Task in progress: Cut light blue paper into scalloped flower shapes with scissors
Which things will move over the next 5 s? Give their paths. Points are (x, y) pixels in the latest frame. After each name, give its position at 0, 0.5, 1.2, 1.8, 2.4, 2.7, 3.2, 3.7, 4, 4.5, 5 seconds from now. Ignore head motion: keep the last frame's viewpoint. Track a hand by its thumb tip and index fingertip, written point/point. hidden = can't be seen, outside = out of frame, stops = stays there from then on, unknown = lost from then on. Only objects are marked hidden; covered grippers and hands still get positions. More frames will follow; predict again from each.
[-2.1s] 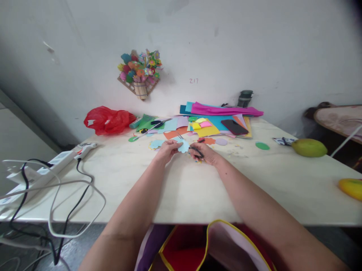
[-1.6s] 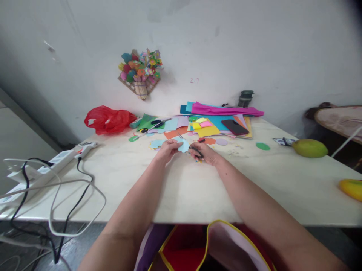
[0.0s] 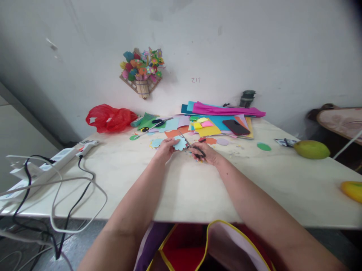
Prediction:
light blue scalloped paper flower: (179, 143) (179, 143) (178, 142) (178, 141) (183, 144) (186, 149) (185, 142) (179, 137) stops
black-handled scissors: (192, 148) (192, 147) (192, 148) (192, 147) (197, 142) (197, 142) (197, 142) (193, 146) stops
left hand: (180, 140)/(176, 142) (180, 140)/(175, 142) (179, 139)/(174, 141) (179, 139)/(176, 140) (186, 147)/(184, 144) (189, 151)/(186, 148) (187, 145)/(186, 144) (182, 139)/(181, 140) stops
right hand: (189, 149)/(190, 151) (189, 148)/(190, 152) (188, 149)/(190, 152) (189, 149)/(190, 152) (191, 147)/(193, 141) (192, 147)/(193, 140) (190, 146)/(193, 141) (188, 146)/(192, 149) (188, 146)/(191, 150) stops

